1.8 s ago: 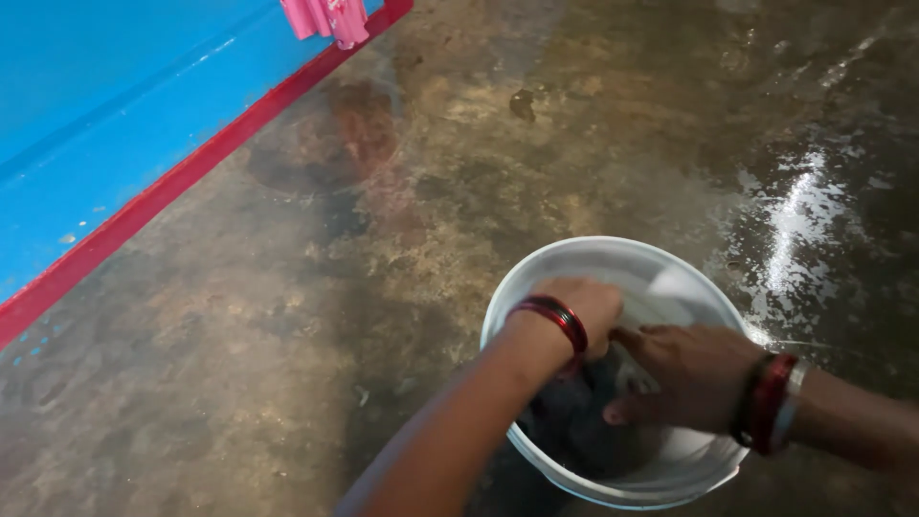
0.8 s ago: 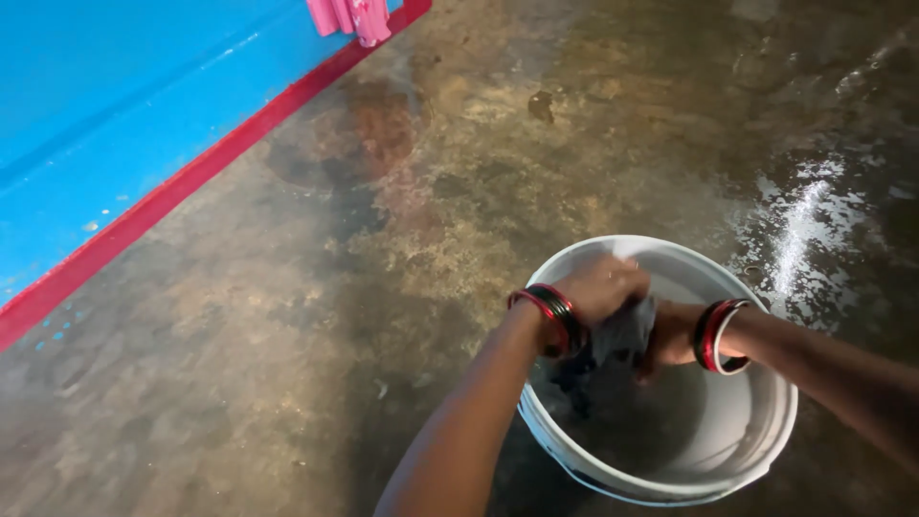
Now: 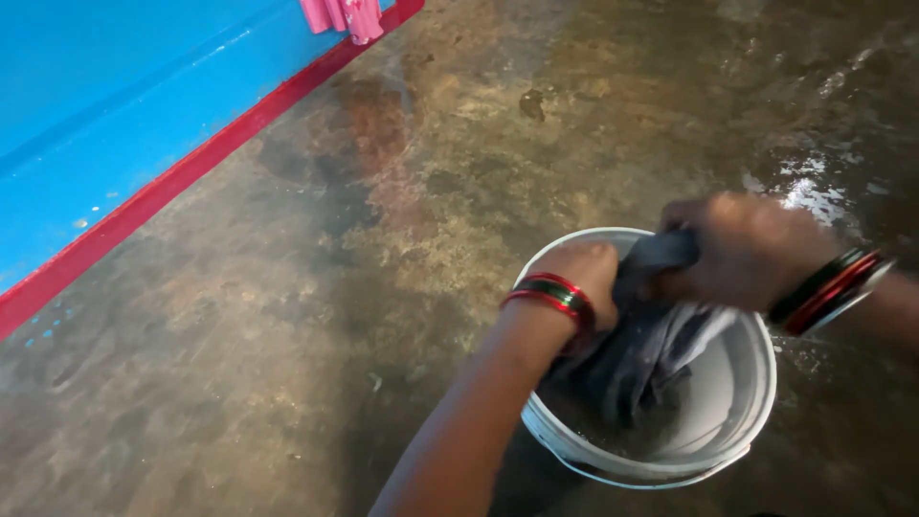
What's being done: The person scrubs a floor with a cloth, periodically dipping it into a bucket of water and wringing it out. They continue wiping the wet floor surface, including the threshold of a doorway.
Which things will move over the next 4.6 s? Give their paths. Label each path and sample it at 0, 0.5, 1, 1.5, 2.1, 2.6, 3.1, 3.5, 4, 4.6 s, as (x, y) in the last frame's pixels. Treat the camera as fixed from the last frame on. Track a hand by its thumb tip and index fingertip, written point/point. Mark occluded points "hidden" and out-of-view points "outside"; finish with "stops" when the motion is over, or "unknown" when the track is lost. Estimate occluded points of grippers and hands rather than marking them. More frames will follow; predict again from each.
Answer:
navy and grey patterned cloth: (646, 323) (535, 366) (589, 394) (683, 235) (625, 341) (625, 332) (624, 322) (676, 214) (606, 314) (637, 290)
left hand: (623, 304)/(611, 273) (592, 333)/(595, 313) (582, 317)/(580, 307) (674, 134)/(706, 107) (599, 293)/(588, 283) (588, 377)/(585, 342) (671, 368)/(663, 241) (640, 336)/(637, 292) (597, 315)/(576, 214) (622, 263)/(585, 227)
right hand: (658, 285)/(682, 255) (632, 401)/(610, 348) (620, 387)/(613, 352) (597, 388)/(572, 350) (622, 315)/(644, 293) (605, 381)/(609, 361) (654, 319)/(650, 325) (751, 179)/(769, 186) (617, 365)/(639, 325) (607, 303)/(614, 280)

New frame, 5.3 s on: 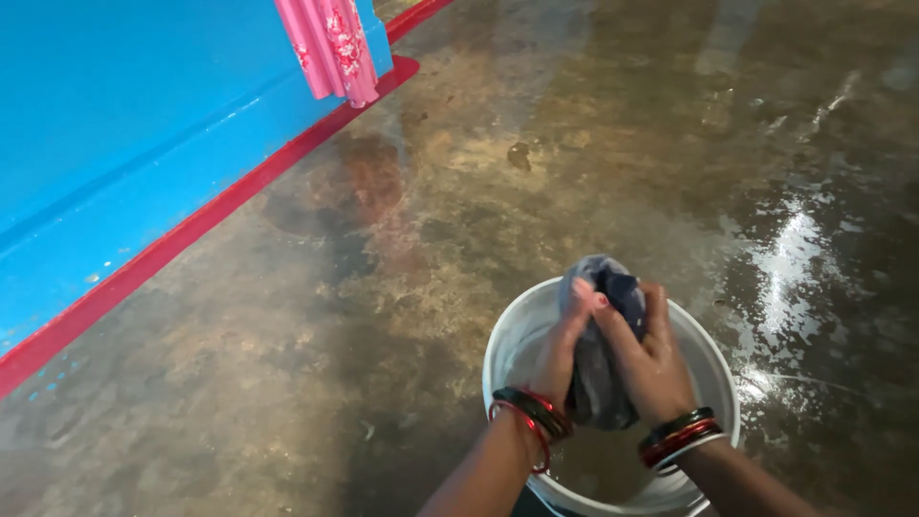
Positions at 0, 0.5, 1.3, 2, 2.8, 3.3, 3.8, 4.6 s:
navy and grey patterned cloth: (600, 342) (601, 346) (613, 360) (580, 341) (601, 386) (591, 395) (589, 364) (546, 301)
left hand: (553, 282)/(616, 298) (641, 346)/(627, 308) (653, 379)/(647, 363) (607, 379)/(555, 308) (563, 319)/(621, 326) (623, 411)/(616, 388) (621, 383)/(592, 351) (582, 316)/(572, 314)
right hand: (605, 319)/(621, 299) (636, 296)/(593, 298) (573, 335)/(595, 315) (568, 281)/(586, 288) (712, 301)/(631, 261) (544, 369)/(597, 363) (563, 297)/(595, 339) (567, 326)/(586, 276)

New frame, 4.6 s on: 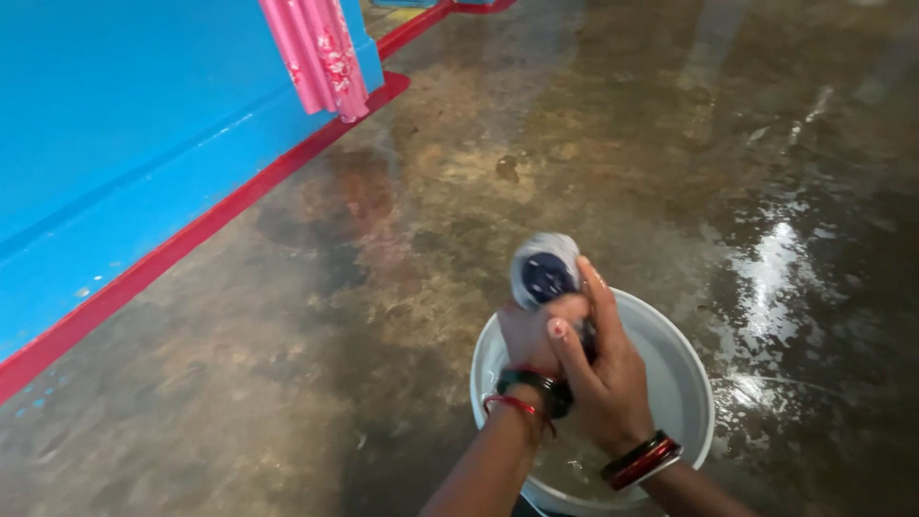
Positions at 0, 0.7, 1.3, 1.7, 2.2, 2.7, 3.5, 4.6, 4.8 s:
navy and grey patterned cloth: (551, 284) (548, 292) (654, 309) (662, 313) (659, 312) (654, 313) (536, 317) (102, 409) (54, 415)
white plastic bucket: (593, 402) (593, 402) (593, 402) (593, 402) (593, 402) (593, 402) (593, 402) (197, 396) (158, 395)
left hand: (588, 299)/(577, 298) (573, 282)/(566, 270) (645, 341)/(610, 290) (645, 354)/(599, 302) (645, 351)/(601, 299) (649, 355)/(609, 296) (564, 323)/(538, 297) (101, 381)/(95, 401) (69, 386)/(51, 402)
right hand: (577, 307)/(594, 257) (608, 275)/(606, 252) (615, 313)/(580, 304) (626, 335)/(593, 329) (638, 371)/(605, 368) (588, 321)/(550, 327) (531, 470)/(559, 420) (197, 504)/(197, 499) (159, 489)/(171, 490)

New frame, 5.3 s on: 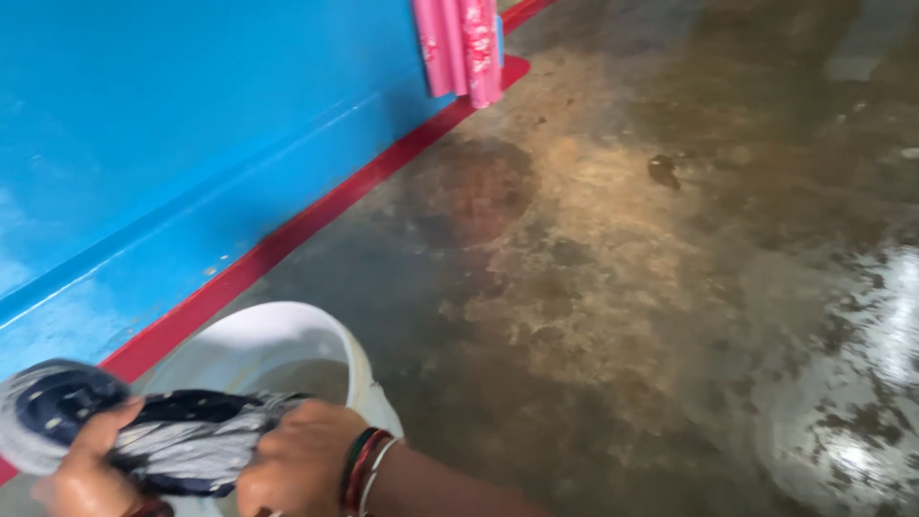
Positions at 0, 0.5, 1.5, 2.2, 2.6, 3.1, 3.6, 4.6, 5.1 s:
navy and grey patterned cloth: (151, 434) (216, 407) (692, 277) outside outside outside outside outside outside
white plastic bucket: (266, 414) (301, 431) (419, 353) hidden hidden hidden hidden hidden hidden
left hand: (143, 402)/(137, 403) (192, 380)/(204, 366) (705, 273)/(648, 234) outside outside outside outside outside outside
right hand: (275, 505)/(290, 499) (300, 498)/(303, 453) (760, 237)/(786, 239) outside outside outside outside outside outside

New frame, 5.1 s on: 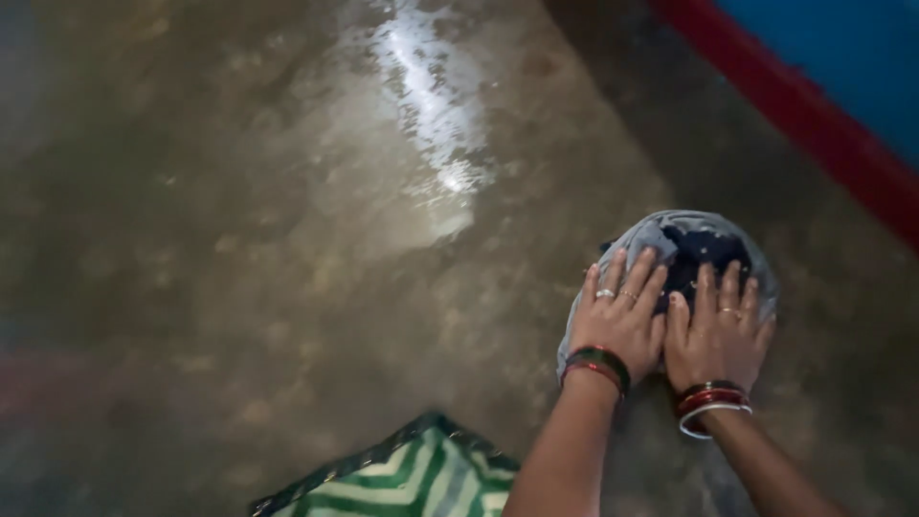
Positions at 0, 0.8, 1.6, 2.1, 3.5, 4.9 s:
navy and grey patterned cloth: (675, 284) (224, 408) (582, 248) (648, 333) (683, 376) (265, 317)
left hand: (657, 309)/(652, 261) (228, 469)/(189, 423) (583, 279)/(557, 234) (628, 366)/(619, 323) (669, 418)/(642, 361) (295, 354)/(241, 333)
right hand: (672, 301)/(699, 267) (209, 460)/(200, 401) (589, 270)/(590, 226) (641, 354)/(664, 320) (684, 406)/(699, 358) (286, 341)/(271, 311)

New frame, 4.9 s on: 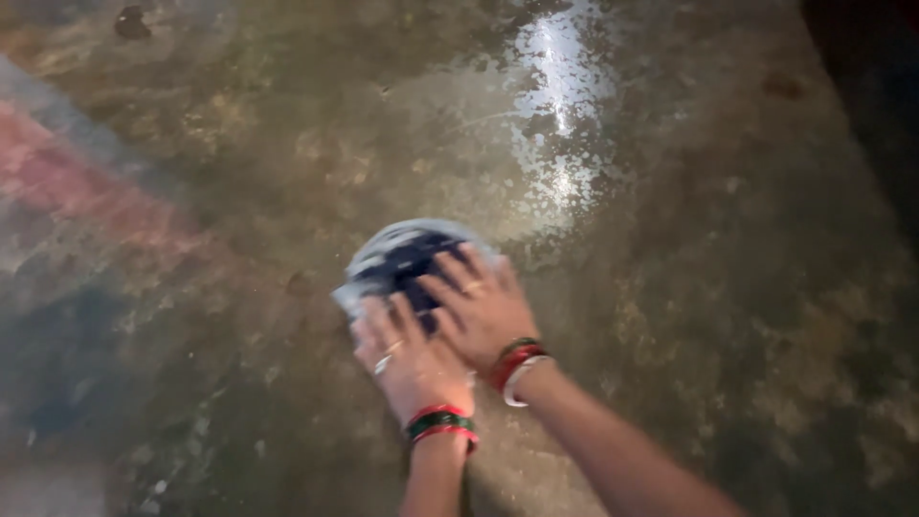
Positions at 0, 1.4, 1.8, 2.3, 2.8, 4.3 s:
navy and grey patterned cloth: (419, 287) outside outside (544, 386) (334, 503) outside
left hand: (442, 335)/(391, 299) outside outside (517, 447)/(499, 377) outside outside
right hand: (439, 319)/(427, 282) outside outside/(138, 511) (541, 417)/(558, 356) outside/(357, 490) outside

